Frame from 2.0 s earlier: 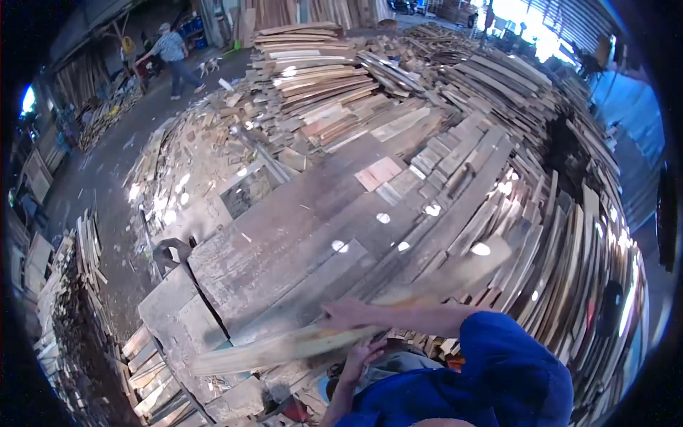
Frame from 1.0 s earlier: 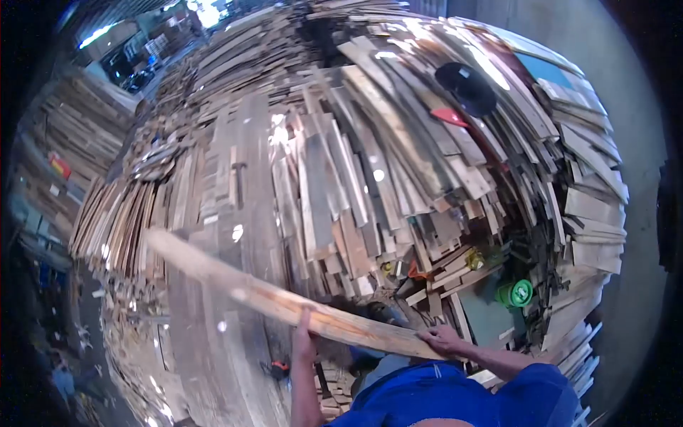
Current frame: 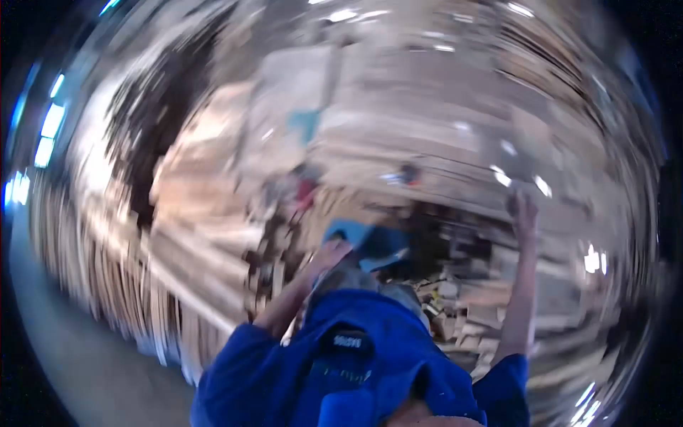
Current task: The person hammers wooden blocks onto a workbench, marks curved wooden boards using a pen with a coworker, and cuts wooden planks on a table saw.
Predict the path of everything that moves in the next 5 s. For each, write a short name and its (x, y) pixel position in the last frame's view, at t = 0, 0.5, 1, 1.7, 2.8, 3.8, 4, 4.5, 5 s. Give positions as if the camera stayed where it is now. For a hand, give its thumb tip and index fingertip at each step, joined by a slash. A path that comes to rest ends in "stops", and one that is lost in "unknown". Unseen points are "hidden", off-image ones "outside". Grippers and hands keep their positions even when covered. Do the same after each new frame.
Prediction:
brown knotty wooden plank: hidden (201, 215) (201, 215) (211, 213) (186, 228) (309, 211) (389, 195) (454, 131) (440, 125)
left hand: (349, 247)/(346, 248) (288, 315)/(288, 323) (243, 236)/(247, 241) (243, 208)/(234, 223) (237, 238)/(244, 237) (257, 214)/(258, 214) (303, 191)/(296, 192) (396, 128)/(377, 127) (390, 110)/(369, 110)
right hand: (516, 191)/(510, 192) (272, 177)/(281, 170) (280, 159)/(295, 164) (290, 159)/(296, 163) (270, 167)/(277, 159) (354, 214)/(368, 219) (411, 194)/(421, 199) (461, 158)/(467, 132) (447, 151)/(457, 131)

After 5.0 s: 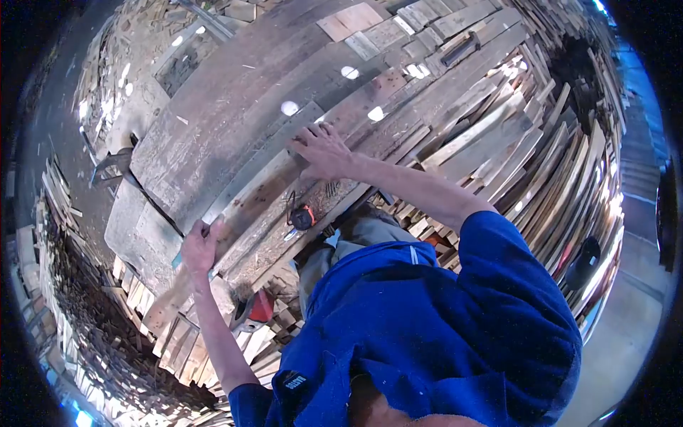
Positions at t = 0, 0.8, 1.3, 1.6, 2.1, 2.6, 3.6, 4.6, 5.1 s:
brown knotty wooden plank: (272, 179) (248, 197) (234, 219) (243, 207) (275, 178) (268, 185) (256, 207) (180, 162) (188, 162)
black and orange tape measure: (302, 218) (302, 218) (302, 218) (298, 218) (373, 164) (354, 176) (343, 176) hidden hidden
left hand: (220, 221)/(208, 235) (229, 200)/(221, 206) (239, 210)/(224, 207) (240, 210)/(227, 208) (243, 208)/(227, 204) (241, 207)/(227, 203) (246, 212)/(227, 208) (197, 171)/(184, 171) (193, 168)/(187, 171)
right hand: (305, 177)/(291, 144) (302, 164)/(294, 139) (297, 199)/(285, 179) (307, 230)/(285, 215) (364, 173)/(375, 149) (346, 186)/(348, 173) (335, 161)/(338, 137) (247, 112)/(258, 93) (239, 112)/(251, 92)

